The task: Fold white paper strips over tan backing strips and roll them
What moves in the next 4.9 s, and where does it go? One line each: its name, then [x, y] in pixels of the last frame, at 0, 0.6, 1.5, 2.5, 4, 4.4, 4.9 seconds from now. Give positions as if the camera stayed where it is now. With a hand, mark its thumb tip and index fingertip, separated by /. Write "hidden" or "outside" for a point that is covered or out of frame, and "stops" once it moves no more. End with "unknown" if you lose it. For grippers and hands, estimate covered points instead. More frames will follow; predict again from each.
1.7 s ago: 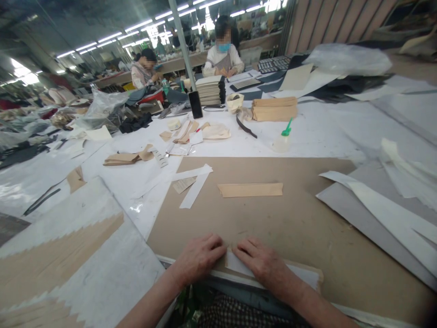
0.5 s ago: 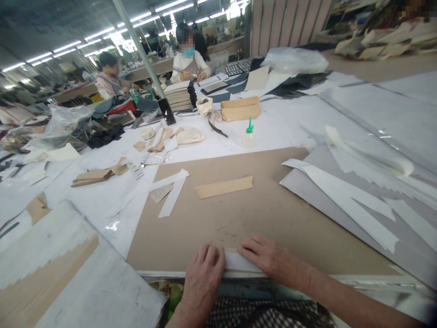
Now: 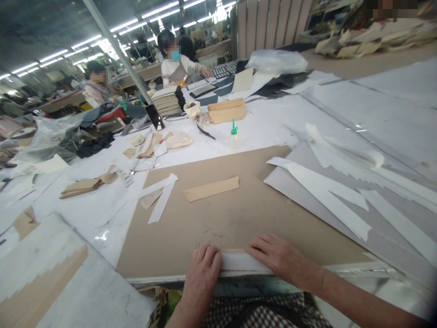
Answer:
tan strip folded around white paper: [240, 261] [250, 262] [251, 266] [243, 269] [236, 264] [235, 267] [237, 269]
left hand: [218, 263]/[222, 257] [236, 263]/[244, 250] [261, 258]/[264, 252] [266, 260]/[273, 252] [211, 271]/[215, 258] [252, 279]/[253, 261] [254, 278]/[260, 267]
right hand: [254, 254]/[247, 251] [260, 258]/[254, 254] [277, 258]/[273, 257] [290, 271]/[277, 259] [284, 269]/[264, 250] [291, 269]/[273, 246] [290, 276]/[273, 257]

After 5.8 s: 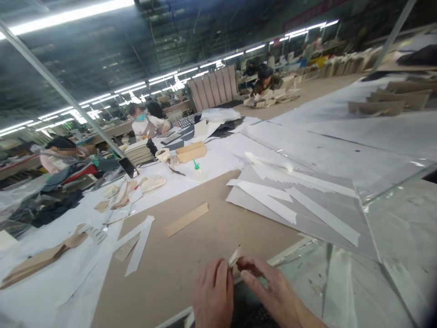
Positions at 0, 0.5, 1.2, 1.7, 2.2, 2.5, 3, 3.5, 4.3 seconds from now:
tan strip folded around white paper: [230, 266] [227, 268] [228, 271] [230, 276] [228, 275] [231, 276] [228, 273] stops
left hand: [226, 269]/[229, 264] [201, 262]/[204, 257] [208, 254]/[210, 254] [213, 258]/[221, 250] [210, 257]/[216, 257] [212, 248]/[215, 250] [221, 256]/[221, 261] [220, 260]/[222, 259] [219, 261]/[220, 263]
right hand: [243, 272]/[236, 266] [228, 253]/[223, 265] [223, 253]/[218, 260] [223, 254]/[216, 261] [224, 258]/[224, 268] [225, 254]/[226, 268] [223, 257]/[222, 266] stops

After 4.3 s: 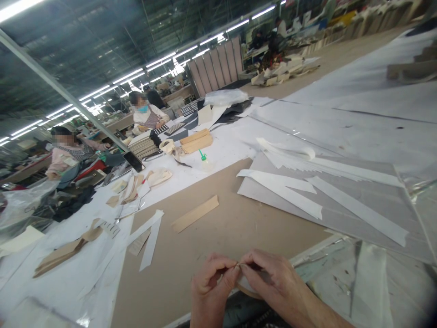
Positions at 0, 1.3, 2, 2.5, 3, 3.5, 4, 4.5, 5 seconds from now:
tan strip folded around white paper: [247, 285] [252, 288] [247, 277] [246, 278] [253, 286] [243, 269] [246, 254] [223, 266] [226, 271]
left hand: [237, 268]/[238, 270] [239, 271]/[237, 273] [233, 274]/[238, 275] [234, 273]/[237, 281] [233, 268]/[234, 281] [218, 260]/[230, 270] [210, 250]/[216, 260] [210, 283]/[202, 258] [218, 288]/[209, 260]
right hand: [241, 265]/[240, 274] [244, 265]/[241, 274] [244, 260]/[244, 272] [239, 268]/[243, 276] [249, 268]/[240, 275] [248, 267]/[239, 265] [245, 271]/[227, 254] [216, 321]/[214, 264] [236, 310]/[239, 257]

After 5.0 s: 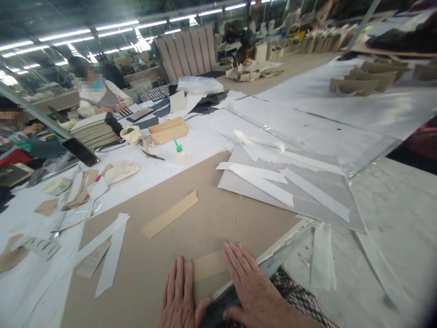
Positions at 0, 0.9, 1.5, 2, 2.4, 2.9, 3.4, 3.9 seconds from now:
tan strip folded around white paper: [210, 272] [207, 281] [235, 280] [249, 283] [249, 284] [247, 282] [245, 282] [242, 287]
left hand: [201, 290]/[190, 264] [238, 253]/[238, 249] [244, 252]/[238, 251] [245, 268]/[241, 268] [246, 269]/[245, 274] [243, 271]/[250, 267] [239, 269]/[246, 274] [240, 261]/[238, 273]
right hand: [222, 311]/[224, 255] [267, 256]/[254, 245] [256, 254]/[249, 251] [259, 261]/[255, 266] [256, 261]/[257, 269] [256, 258]/[257, 272] [255, 258]/[252, 269] [250, 270]/[246, 266]

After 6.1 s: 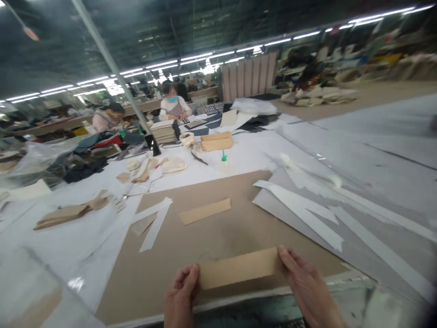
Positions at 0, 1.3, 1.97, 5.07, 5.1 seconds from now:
tan strip folded around white paper: [239, 268] [240, 290] [245, 282] [204, 208] [204, 208]
left hand: [197, 266]/[198, 269] [264, 288]/[259, 286] [270, 293]/[259, 273] outside outside
right hand: [281, 246]/[272, 253] [271, 270]/[265, 278] [271, 253]/[267, 265] unknown

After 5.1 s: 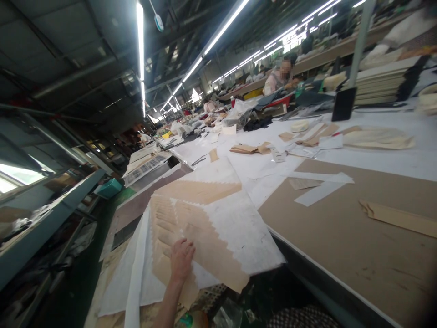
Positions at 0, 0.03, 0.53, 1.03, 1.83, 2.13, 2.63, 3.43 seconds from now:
plain tan backing strip: [187, 278] [187, 278] [190, 286] [266, 303] outside outside outside outside
left hand: [192, 246]/[191, 244] [193, 246]/[192, 244] [200, 260]/[200, 264] outside [402, 287]/[374, 284] [398, 282]/[370, 278] [353, 260]/[345, 250] [371, 307]/[367, 298]

